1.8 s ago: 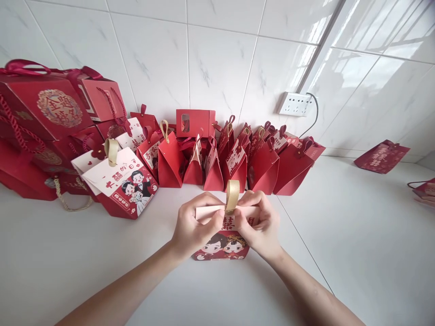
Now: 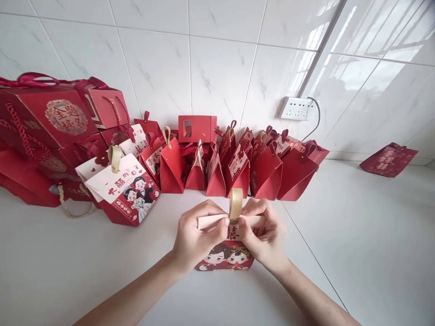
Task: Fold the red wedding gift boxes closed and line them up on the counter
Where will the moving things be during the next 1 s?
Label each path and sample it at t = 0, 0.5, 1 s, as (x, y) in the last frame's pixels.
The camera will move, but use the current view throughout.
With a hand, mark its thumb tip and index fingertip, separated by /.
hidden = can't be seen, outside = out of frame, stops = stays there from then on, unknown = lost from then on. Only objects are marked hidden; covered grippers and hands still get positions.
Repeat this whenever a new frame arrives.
red gift box with cartoon couple faces and gold loop: (226, 248) (237, 224) (243, 201)
left hand: (230, 217)/(227, 226) (225, 208)/(221, 195) (235, 215)/(212, 182)
right hand: (239, 217)/(249, 225) (261, 191)/(264, 196) (275, 182)/(269, 183)

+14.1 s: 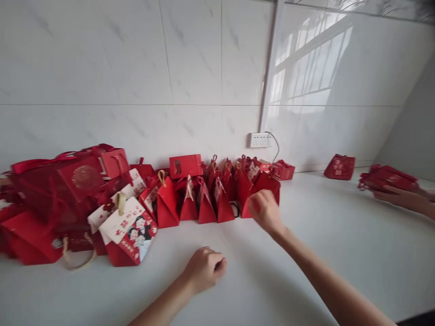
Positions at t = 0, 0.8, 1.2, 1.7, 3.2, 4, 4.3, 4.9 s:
red gift box with oval window and dark red loop: (268, 187) (250, 195) (229, 221) (234, 232) (231, 234) (243, 235) (239, 235) (236, 210)
left hand: (221, 259)/(214, 271) (223, 250)/(222, 250) (219, 262)/(207, 226) (231, 281)/(212, 229) (221, 264)/(218, 242) (226, 260)/(221, 229) (226, 252)/(211, 218) (214, 231)/(209, 222)
right hand: (251, 197)/(251, 200) (273, 202)/(268, 203) (246, 224)/(242, 225) (251, 227)/(243, 220) (236, 232)/(234, 203) (253, 208)/(257, 225) (254, 206)/(243, 212) (242, 217)/(241, 210)

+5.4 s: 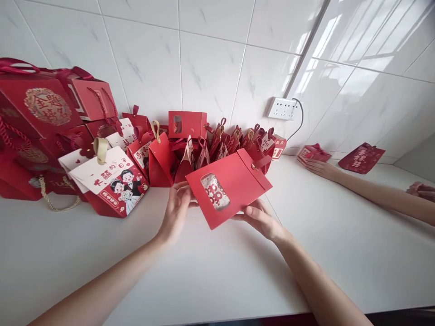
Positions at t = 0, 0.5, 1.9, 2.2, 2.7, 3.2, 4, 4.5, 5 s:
red gift box with oval window and dark red loop: (228, 187) (238, 186) (211, 223) (221, 232) (234, 245) (235, 243) (238, 244) (238, 244) (236, 209)
left hand: (191, 187)/(191, 185) (207, 204)/(199, 185) (182, 191)/(191, 186) (186, 196)/(194, 195) (187, 199)/(198, 204) (191, 209)/(202, 200) (199, 220)/(204, 205) (198, 220)/(205, 204) (194, 189)/(205, 181)

